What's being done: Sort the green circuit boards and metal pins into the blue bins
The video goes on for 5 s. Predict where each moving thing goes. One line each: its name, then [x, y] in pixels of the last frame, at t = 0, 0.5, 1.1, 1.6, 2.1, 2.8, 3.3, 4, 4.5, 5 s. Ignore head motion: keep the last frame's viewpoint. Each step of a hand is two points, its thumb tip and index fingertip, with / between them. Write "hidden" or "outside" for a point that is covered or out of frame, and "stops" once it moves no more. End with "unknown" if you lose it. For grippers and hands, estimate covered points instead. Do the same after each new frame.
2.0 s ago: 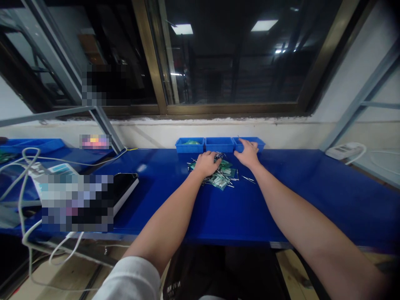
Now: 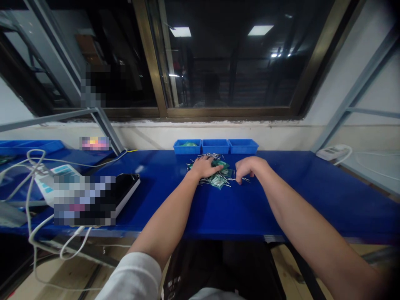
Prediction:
pile of metal pins and circuit boards: [217, 175] [213, 174] [208, 168] [215, 163] [214, 164] stops
bunch of green circuit boards: hidden hidden hidden [215, 161] [213, 161] [214, 158] [215, 160] [214, 156] [215, 155] [213, 151]
left hand: [224, 167]/[215, 158] [211, 161]/[203, 152] [202, 187]/[195, 158] [219, 175]/[212, 155] [221, 171]/[210, 153] [217, 159]/[217, 156] [210, 161]/[214, 158] [215, 159]/[214, 156] [215, 158]/[215, 156] [213, 152]/[209, 148]
right hand: [238, 183]/[237, 176] [241, 202]/[241, 167] [212, 186]/[222, 156] [214, 169]/[216, 156] [216, 159]/[216, 158] [217, 157]/[215, 154] [217, 159]/[212, 158] [218, 156]/[220, 154] [218, 158]/[218, 155] [217, 156]/[215, 154]

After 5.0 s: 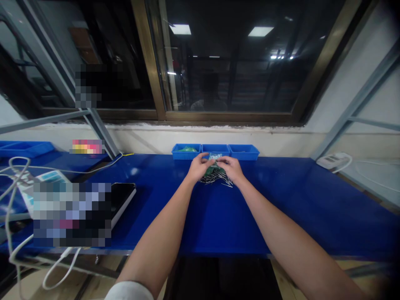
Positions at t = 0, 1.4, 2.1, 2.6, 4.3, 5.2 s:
bunch of green circuit boards: [214, 158] [190, 149] [190, 149] [190, 149] hidden hidden
bunch of green circuit boards: hidden [215, 167] [215, 167] [215, 164] [195, 155] [192, 148]
left hand: [214, 160]/[210, 155] [213, 166]/[208, 161] [218, 168]/[213, 163] [213, 160]/[213, 159] [189, 154]/[192, 152] [211, 167]/[212, 165]
right hand: [218, 164]/[216, 161] [215, 173]/[216, 164] [218, 168]/[215, 164] [218, 161]/[217, 158] [220, 164]/[218, 162] [211, 173]/[213, 166]

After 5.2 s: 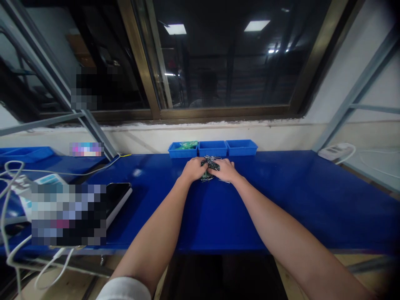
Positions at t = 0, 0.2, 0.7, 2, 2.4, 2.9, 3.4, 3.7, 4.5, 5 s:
bunch of green circuit boards: hidden hidden [208, 165] [209, 159] [209, 156] [204, 157] [194, 149] [188, 145] stops
left hand: [207, 164]/[208, 162] [207, 166]/[208, 164] [204, 166]/[204, 163] [207, 160]/[209, 155] [204, 158]/[207, 156] [200, 154]/[202, 153] unknown
right hand: [208, 170]/[210, 163] [209, 170]/[212, 163] [209, 168]/[212, 162] [212, 158]/[217, 156] [212, 160]/[213, 154] [214, 156]/[214, 160] [213, 159]/[213, 162] [212, 160]/[212, 163] [205, 174]/[208, 161] [205, 174]/[207, 169]

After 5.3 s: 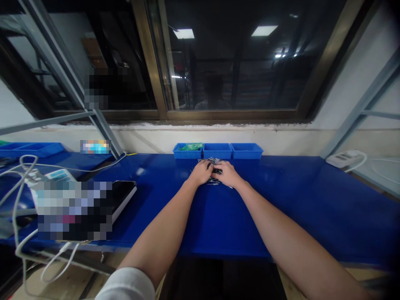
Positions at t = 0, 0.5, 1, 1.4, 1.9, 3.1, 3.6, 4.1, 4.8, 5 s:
bunch of green circuit boards: hidden [213, 169] [211, 164] [216, 161] [214, 162] [184, 150] [184, 147] [188, 146] stops
left hand: [212, 165]/[214, 164] [209, 160]/[212, 161] [208, 159]/[213, 156] [206, 168]/[213, 156] [214, 159]/[211, 155] [182, 151]/[180, 150] [193, 155]/[183, 147] [192, 146]/[184, 147] [202, 146]/[199, 143] [204, 149]/[202, 149]
right hand: [210, 174]/[210, 169] [208, 179]/[210, 168] [212, 166]/[215, 165] [222, 160]/[221, 161] [217, 161]/[216, 161] [217, 163]/[217, 160] stops

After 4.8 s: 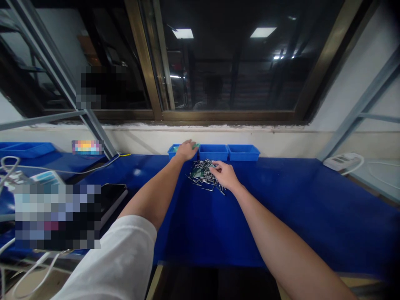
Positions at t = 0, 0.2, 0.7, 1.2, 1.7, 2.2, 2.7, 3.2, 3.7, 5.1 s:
small bunch of metal pins: hidden hidden hidden hidden hidden [216, 166] [216, 164] [220, 165] [233, 155] hidden
left hand: [198, 147]/[195, 144] [200, 151]/[198, 150] [200, 151]/[198, 148] [215, 167]/[216, 167] [217, 167]/[216, 167] [212, 164]/[215, 164] [209, 163]/[210, 168] [210, 164]/[211, 167] [203, 163]/[204, 163] [211, 169]/[207, 166]
right hand: [211, 168]/[211, 164] [211, 168]/[210, 164] [211, 169]/[212, 162] [212, 174]/[210, 170] [215, 173]/[211, 171] [215, 162]/[214, 168] [214, 163]/[215, 164] [219, 162]/[218, 163] [231, 162]/[234, 152] [221, 168]/[221, 168]

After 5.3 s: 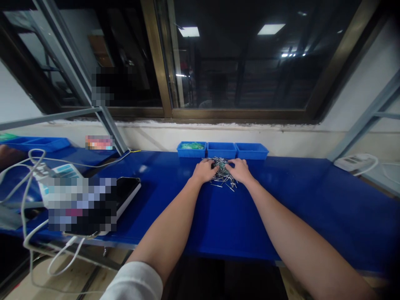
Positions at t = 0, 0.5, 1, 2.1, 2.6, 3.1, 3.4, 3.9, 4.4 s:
small bunch of metal pins: hidden [225, 165] [223, 162] [229, 148] hidden hidden hidden hidden hidden
left hand: [219, 166]/[215, 163] [219, 165]/[216, 162] [222, 163]/[223, 166] [214, 162]/[214, 160] [212, 158]/[210, 154] [215, 161]/[213, 161] [215, 162]/[213, 162] [215, 164]/[217, 166] [216, 165]/[217, 165]
right hand: [226, 165]/[227, 163] [225, 166]/[224, 167] [224, 162]/[223, 166] [223, 157]/[225, 146] [224, 162]/[224, 158] [219, 166]/[219, 166] [220, 165]/[219, 168] [217, 168]/[216, 165] [218, 168]/[218, 167]

